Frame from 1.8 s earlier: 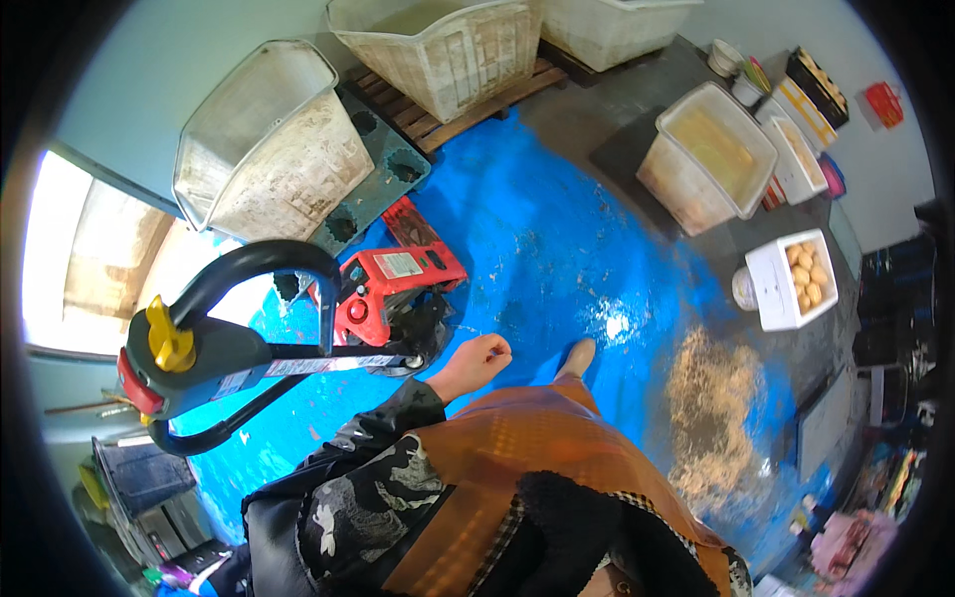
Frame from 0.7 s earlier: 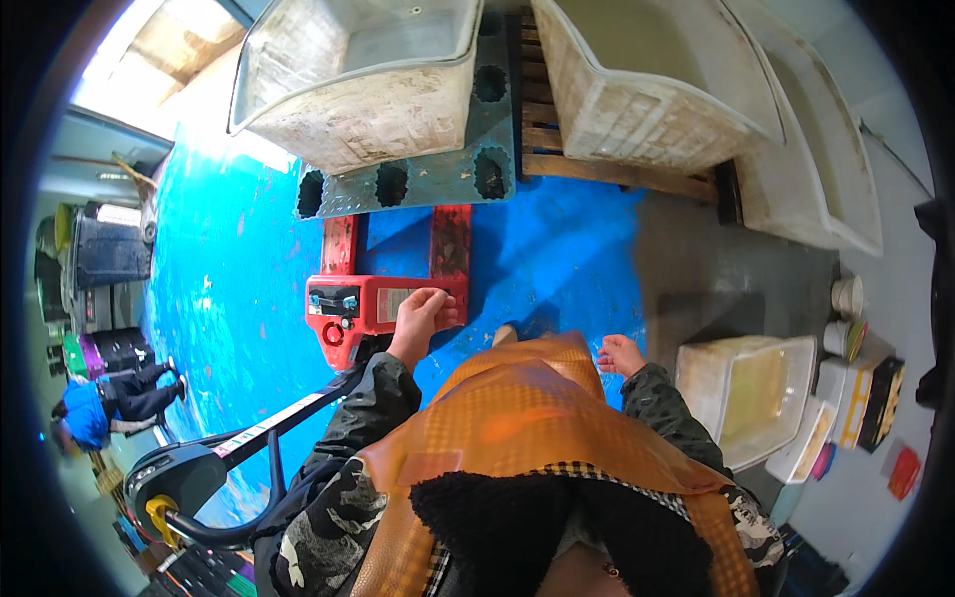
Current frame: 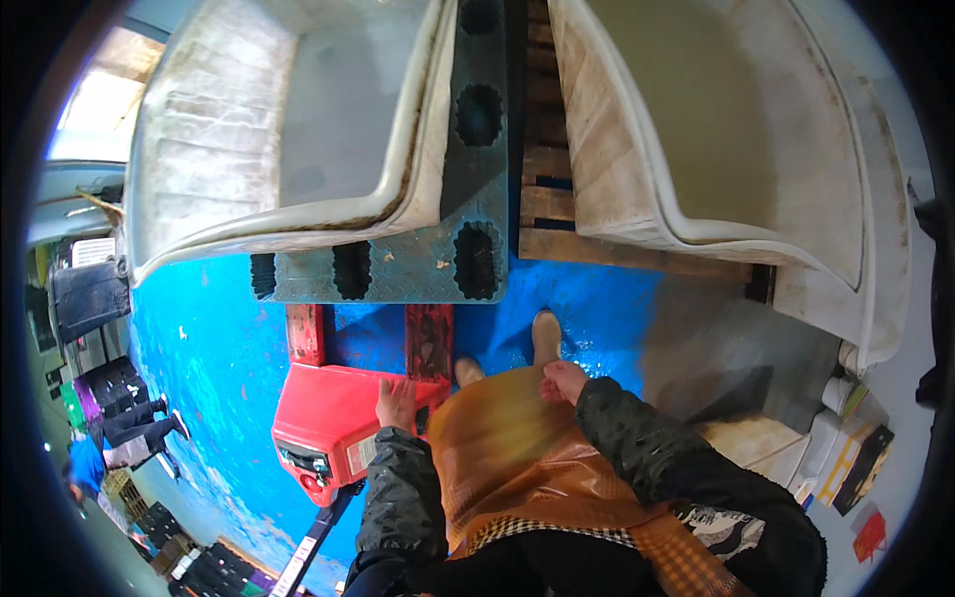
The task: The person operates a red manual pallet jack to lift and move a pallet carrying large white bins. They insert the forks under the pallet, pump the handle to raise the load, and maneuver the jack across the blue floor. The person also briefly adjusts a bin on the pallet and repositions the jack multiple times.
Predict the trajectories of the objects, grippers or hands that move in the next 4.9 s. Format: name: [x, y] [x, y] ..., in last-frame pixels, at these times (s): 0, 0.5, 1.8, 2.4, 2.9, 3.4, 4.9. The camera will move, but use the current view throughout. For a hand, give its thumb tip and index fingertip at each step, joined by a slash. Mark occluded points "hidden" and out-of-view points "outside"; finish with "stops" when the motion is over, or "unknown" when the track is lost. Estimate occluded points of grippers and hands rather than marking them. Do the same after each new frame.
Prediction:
dark green plastic pallet: [440, 239] [440, 239] [460, 198] [462, 206] stops
large white plastic bin: [298, 134] [298, 134] [327, 128] [315, 140] [301, 139] [302, 137] [289, 131]
left hand: [392, 377]/[391, 375] [394, 317]/[404, 325] [385, 274]/[399, 273] [388, 272]/[401, 268] [392, 265]/[408, 259] [389, 268]/[404, 266] [387, 269]/[402, 269]
right hand: [542, 368]/[540, 371] [508, 304]/[515, 309] [496, 284]/[500, 284] [495, 283]/[499, 284] [495, 277]/[501, 280] [497, 279]/[504, 281] [491, 284]/[499, 285]

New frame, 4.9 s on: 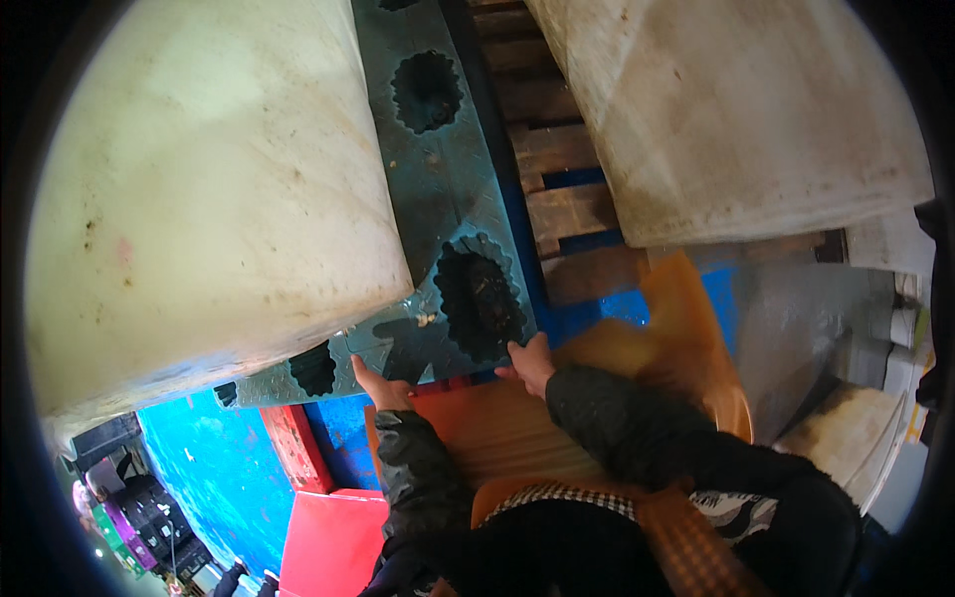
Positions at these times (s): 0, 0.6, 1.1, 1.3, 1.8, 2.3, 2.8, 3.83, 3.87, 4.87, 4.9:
red pallet jack: [331, 534] [331, 534] [331, 534] [331, 534] [331, 534] [331, 534] [331, 534] [331, 534] [331, 534] [423, 516] [430, 522]
dark green plastic pallet: [440, 231] [432, 213] stops
left hand: [354, 354]/[379, 345] [300, 418]/[301, 395] [83, 411]/[115, 395] [108, 420]/[133, 406] [123, 422]/[138, 414] [137, 543]/[192, 524] outside outside outside outside outside
right hand: [508, 341]/[522, 338] [479, 375]/[481, 332] unknown

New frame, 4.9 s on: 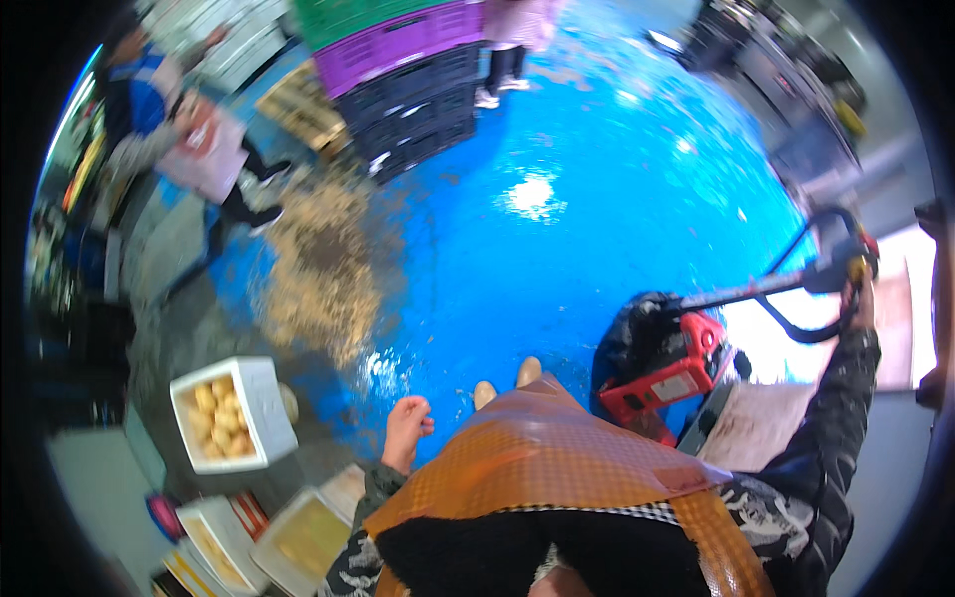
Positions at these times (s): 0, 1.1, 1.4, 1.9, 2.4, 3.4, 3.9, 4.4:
red pallet jack: [667, 363] [700, 315] [703, 298] [717, 339] [725, 340] [718, 327] [718, 338] [701, 364]
left hand: [424, 401]/[425, 402] [563, 143]/[560, 147] [618, 115]/[619, 114] [704, 109]/[734, 109] [689, 121]/[702, 126] [681, 112]/[689, 109] [730, 123]/[741, 136] [698, 232]/[717, 251]
right hand: [868, 269]/[856, 280] [847, 229]/[835, 240] [811, 168]/[808, 191] [693, 117]/[710, 146] [673, 130]/[695, 164] [666, 129]/[683, 150] [737, 139]/[749, 183] [711, 142]/[727, 193]

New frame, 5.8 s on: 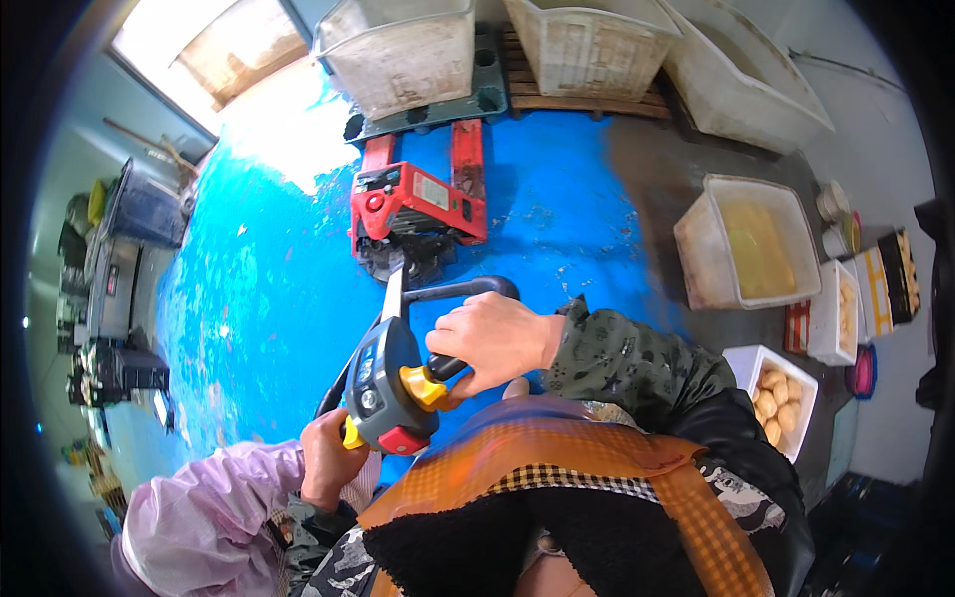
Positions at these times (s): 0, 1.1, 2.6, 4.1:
red pallet jack: [410, 212] [526, 214] [553, 223] [563, 273]
left hand: [372, 432]/[360, 420] [537, 453]/[525, 449] [505, 484]/[489, 484] [483, 535]/[468, 536]
right hand: [451, 401]/[453, 351] [632, 390]/[607, 344] [627, 434]/[598, 384] [625, 503]/[597, 444]

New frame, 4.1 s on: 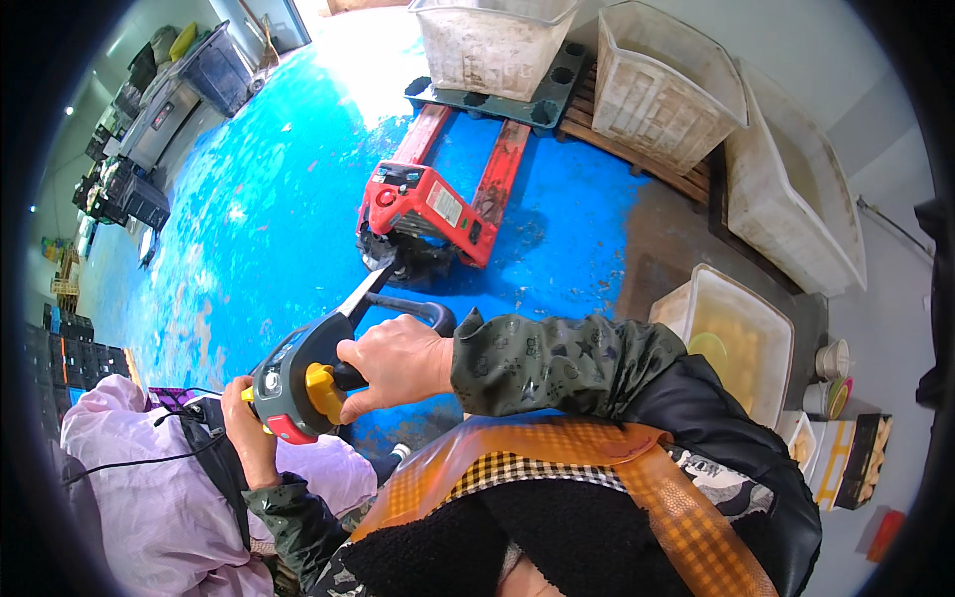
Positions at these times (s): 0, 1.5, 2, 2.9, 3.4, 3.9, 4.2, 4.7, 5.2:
red pallet jack: [421, 216] [433, 220] [432, 243] [357, 299] [319, 353] [432, 245] [433, 246] [434, 265] [465, 248]
left hand: [265, 395]/[254, 385] [258, 396]/[243, 382] [244, 400]/[223, 385] [215, 405]/[208, 388] [232, 411]/[210, 400] [223, 390]/[209, 382] [219, 392]/[200, 381] [208, 392]/[190, 378] [193, 368]/[165, 352]
right hand: [347, 422]/[365, 363] [340, 422]/[362, 363] [330, 435]/[351, 371] [308, 446]/[344, 415] [301, 461]/[339, 423] [310, 430]/[342, 399] [302, 439]/[332, 406] [270, 437]/[307, 395] [260, 368]/[307, 327]

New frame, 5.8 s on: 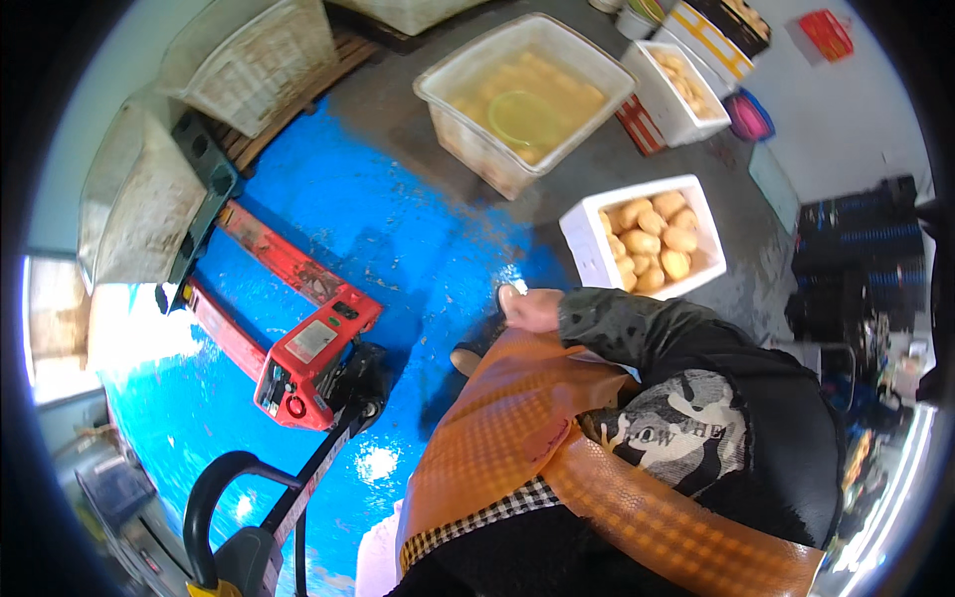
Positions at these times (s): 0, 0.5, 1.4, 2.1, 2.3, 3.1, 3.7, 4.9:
red pallet jack: [316, 363] [425, 309] [571, 32] stops
left hand: [276, 509]/[251, 512] [420, 410]/[407, 403] [548, 155]/[538, 154] [592, 129]/[583, 130] [591, 132]/[582, 132] [613, 129]/[605, 129] [655, 127]/[646, 126] [685, 131]/[675, 129]
right hand: [505, 324]/[514, 316] [587, 318]/[593, 330] [661, 295]/[657, 302] [661, 284]/[656, 289] [665, 277]/[659, 284] [679, 276]/[674, 282] [703, 251]/[698, 256] [732, 234]/[731, 238]

